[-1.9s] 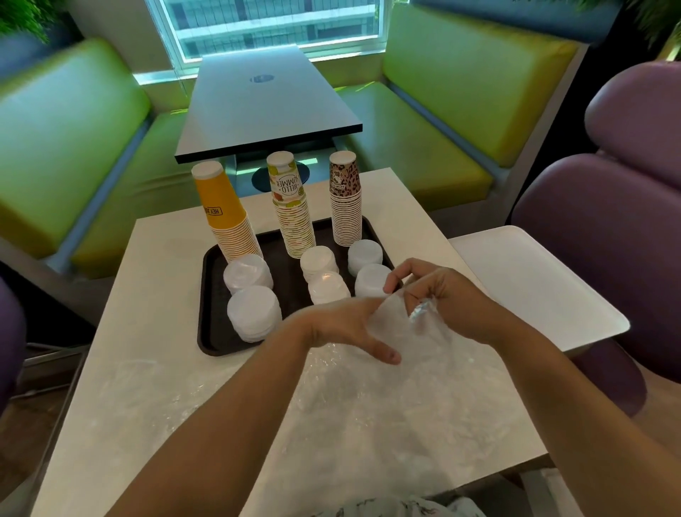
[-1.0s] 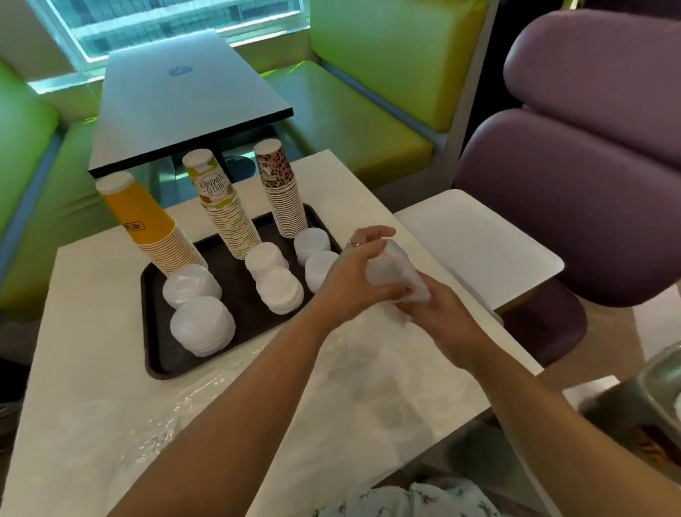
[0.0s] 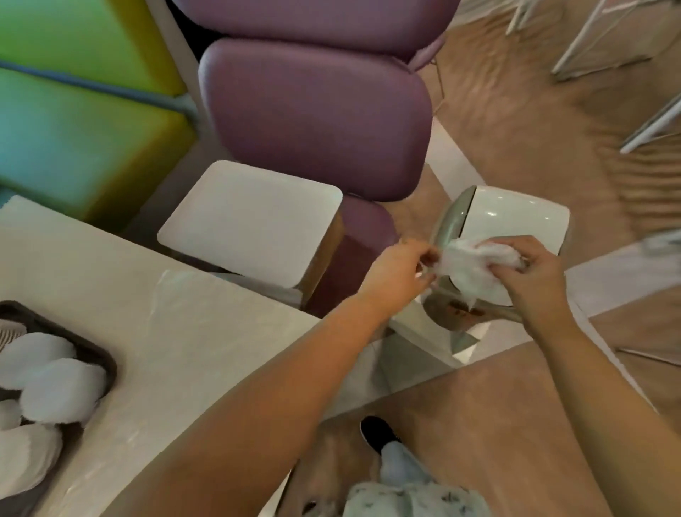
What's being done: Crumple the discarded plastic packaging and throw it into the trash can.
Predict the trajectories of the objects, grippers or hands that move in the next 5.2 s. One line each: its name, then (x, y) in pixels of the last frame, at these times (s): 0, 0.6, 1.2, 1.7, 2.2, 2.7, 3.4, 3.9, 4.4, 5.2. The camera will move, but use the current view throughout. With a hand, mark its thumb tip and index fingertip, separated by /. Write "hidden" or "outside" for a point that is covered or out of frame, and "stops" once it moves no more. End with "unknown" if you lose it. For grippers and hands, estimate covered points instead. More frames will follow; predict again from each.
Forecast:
frosted plastic bag: (476, 269) (474, 283) hidden hidden hidden hidden hidden hidden hidden hidden
left hand: (430, 273)/(435, 256) (444, 312)/(459, 300) (425, 283)/(430, 263) (219, 341)/(213, 319) outside outside outside outside outside outside
right hand: (488, 261)/(483, 244) (468, 279)/(471, 275) (437, 243)/(438, 247) (219, 336)/(206, 297) (154, 512)/(117, 455) (171, 507)/(140, 452) outside outside outside outside

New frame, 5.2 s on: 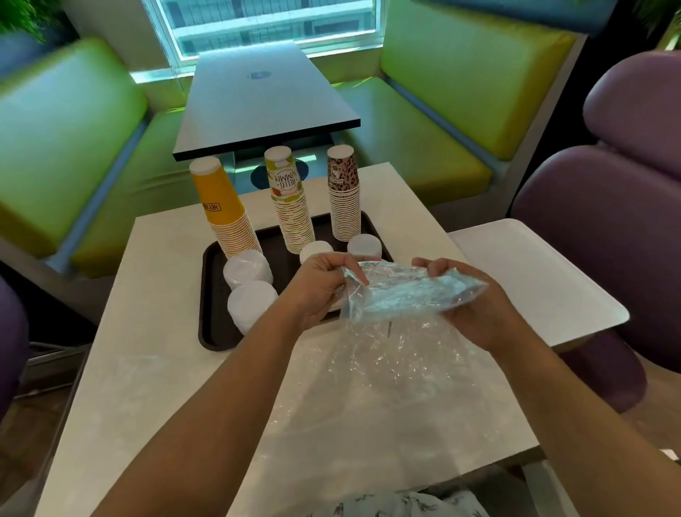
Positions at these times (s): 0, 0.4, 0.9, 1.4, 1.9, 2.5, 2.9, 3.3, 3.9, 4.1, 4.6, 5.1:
clear plastic bag with handwriting: (404, 309) (397, 291) (407, 294) (412, 310) (469, 315) (609, 371) outside outside hidden hidden hidden hidden
left hand: (359, 280)/(368, 282) (346, 249)/(358, 233) (384, 288)/(389, 259) (394, 285)/(406, 274) (472, 287)/(467, 273) (626, 347)/(614, 340) outside outside outside outside outside (516, 323)/(512, 292)
right hand: (437, 268)/(433, 276) (406, 292)/(410, 257) (412, 300)/(406, 265) (460, 280)/(431, 294) (495, 303)/(492, 298) outside/(668, 338) outside outside outside outside outside (519, 333)/(515, 309)

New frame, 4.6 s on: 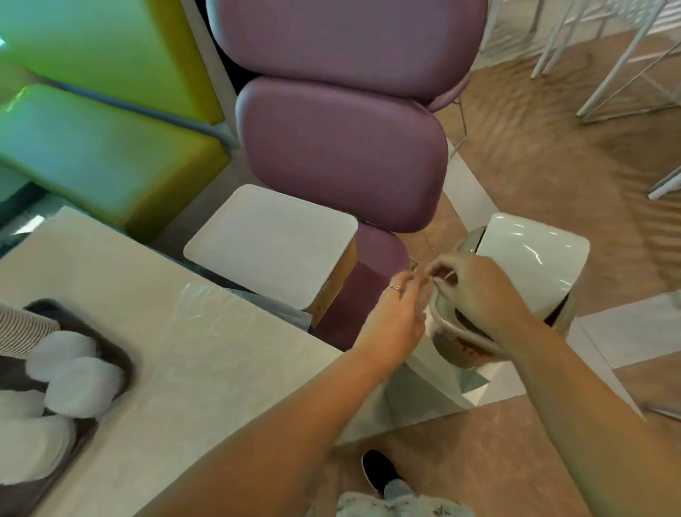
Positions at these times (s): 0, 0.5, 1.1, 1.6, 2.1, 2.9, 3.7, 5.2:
long clear plastic sleeve: hidden hidden outside outside (3, 516) outside outside (43, 484)
white trash can swing lid: (534, 261) (432, 377) stops
left hand: (423, 309)/(424, 273) (194, 367)/(177, 332) outside/(107, 507) outside outside/(0, 471) outside outside outside/(7, 443)
right hand: (432, 278)/(424, 273) (209, 371)/(195, 345) outside/(128, 486) (87, 471)/(92, 449) outside/(33, 420) outside (13, 459)/outside (53, 431)/(27, 459)

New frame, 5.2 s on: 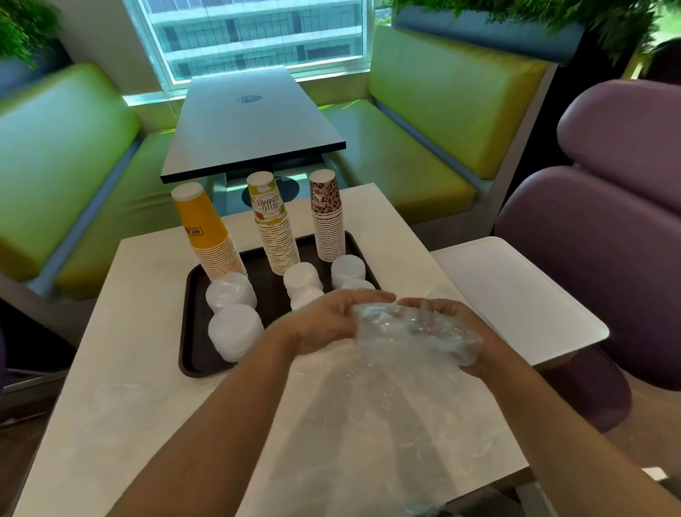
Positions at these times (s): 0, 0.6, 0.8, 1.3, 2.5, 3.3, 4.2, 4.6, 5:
long clear plastic sleeve: (410, 341) (370, 300) (391, 308) (407, 319) (529, 358) outside hidden hidden hidden
left hand: (377, 328)/(398, 304) (379, 298)/(366, 282) (393, 324)/(379, 288) (399, 303)/(400, 305) (512, 330)/(530, 336) outside outside outside outside
right hand: (412, 316)/(406, 321) (392, 301)/(385, 292) (397, 306)/(410, 271) (400, 311)/(406, 298) (548, 352)/(545, 350) outside outside outside outside

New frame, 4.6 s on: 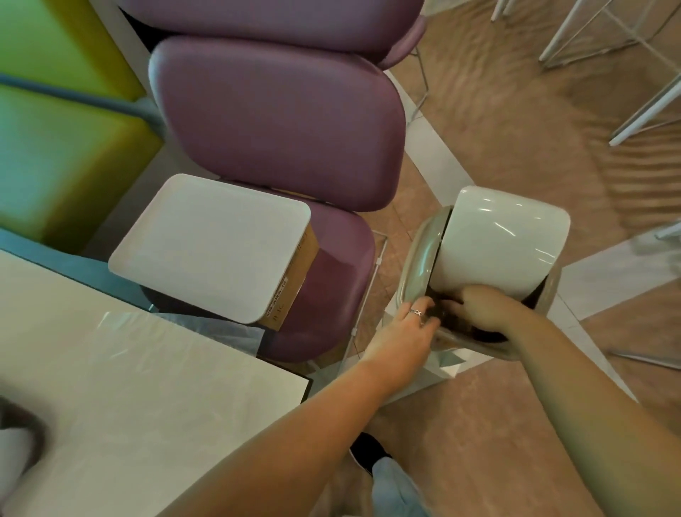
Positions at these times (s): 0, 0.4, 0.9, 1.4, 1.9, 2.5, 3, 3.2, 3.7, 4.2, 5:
white trash can swing lid: (502, 243) (411, 370) stops
left hand: (421, 340)/(435, 315) (370, 336)/(372, 309) (87, 466)/(86, 431) outside outside outside outside outside outside outside outside
right hand: (441, 299)/(440, 300) (392, 273)/(389, 275) (106, 428)/(93, 414) outside outside outside outside outside outside outside outside

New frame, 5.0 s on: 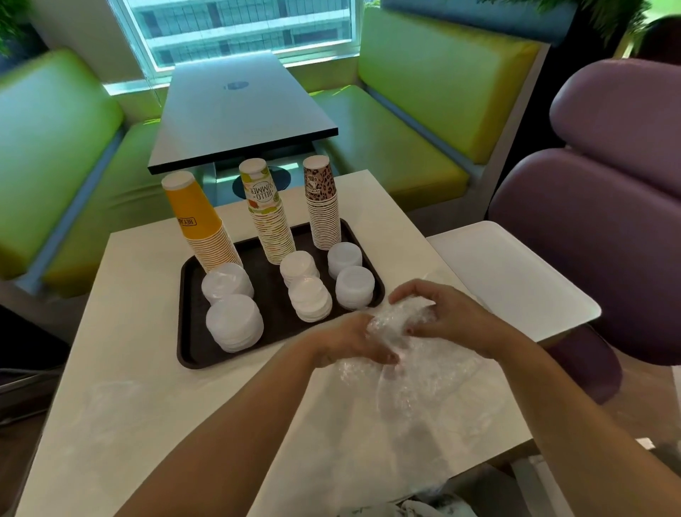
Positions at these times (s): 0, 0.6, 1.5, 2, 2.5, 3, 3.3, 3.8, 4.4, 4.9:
clear plastic bag: (406, 341) (409, 323) (467, 344) (561, 360) outside outside hidden hidden hidden hidden
left hand: (394, 362)/(402, 345) (395, 323)/(401, 303) (433, 326)/(462, 329) (564, 344)/(553, 330) outside outside outside outside (623, 351)/(619, 339) (392, 335)/(385, 314)
right hand: (399, 330)/(389, 300) (414, 326)/(408, 306) (488, 336)/(469, 324) (599, 365)/(590, 341) outside outside outside outside (640, 353)/(635, 343) (420, 370)/(420, 327)

